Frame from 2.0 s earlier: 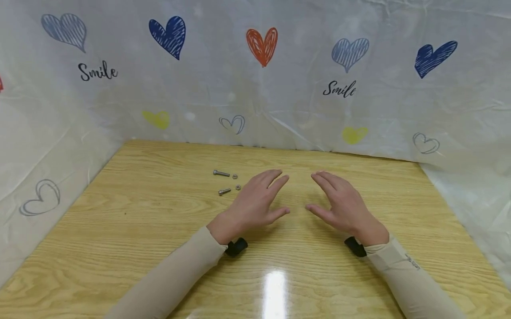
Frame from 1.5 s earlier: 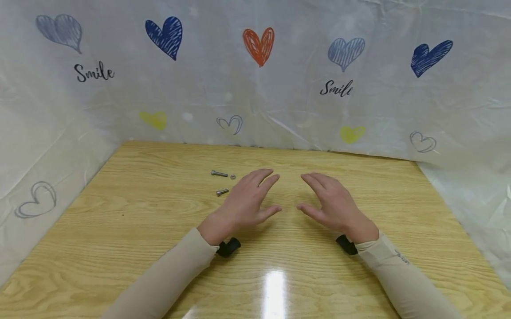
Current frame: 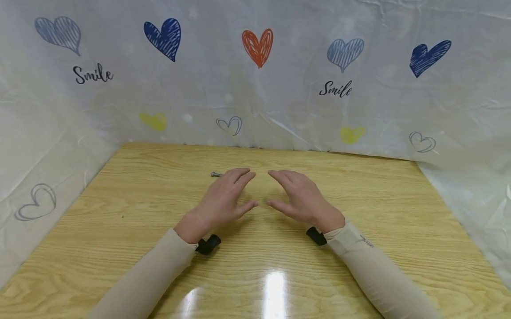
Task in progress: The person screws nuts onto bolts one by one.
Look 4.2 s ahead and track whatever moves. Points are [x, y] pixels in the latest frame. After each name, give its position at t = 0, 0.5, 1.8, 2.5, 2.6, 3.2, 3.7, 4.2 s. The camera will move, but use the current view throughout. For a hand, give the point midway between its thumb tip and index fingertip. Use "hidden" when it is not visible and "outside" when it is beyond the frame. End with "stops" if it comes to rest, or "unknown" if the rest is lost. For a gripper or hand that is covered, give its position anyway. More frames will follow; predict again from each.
left hand: [241, 187] [234, 186] [215, 188] [211, 191] [211, 192] [209, 195] stops
right hand: [254, 186] [247, 185] [227, 185] [224, 186] [223, 186] [221, 190] [222, 191] [227, 190]

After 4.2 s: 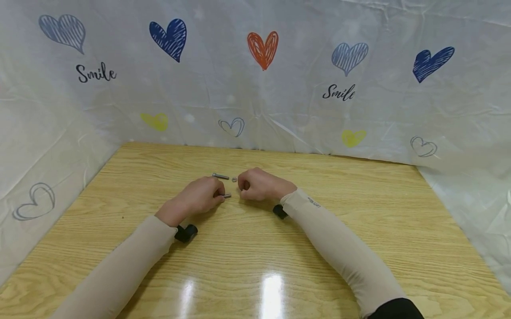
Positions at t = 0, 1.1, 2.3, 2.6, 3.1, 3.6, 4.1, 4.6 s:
short silver bolt: [226, 196] [233, 193] [253, 194] [257, 193] [262, 190] stops
silver hex nut: hidden [248, 189] [269, 187] stops
left hand: [210, 198] [218, 193] [237, 193] [243, 193] [247, 192] stops
right hand: [229, 192] [234, 191] [253, 186] [256, 187] [258, 186] [257, 187] stops

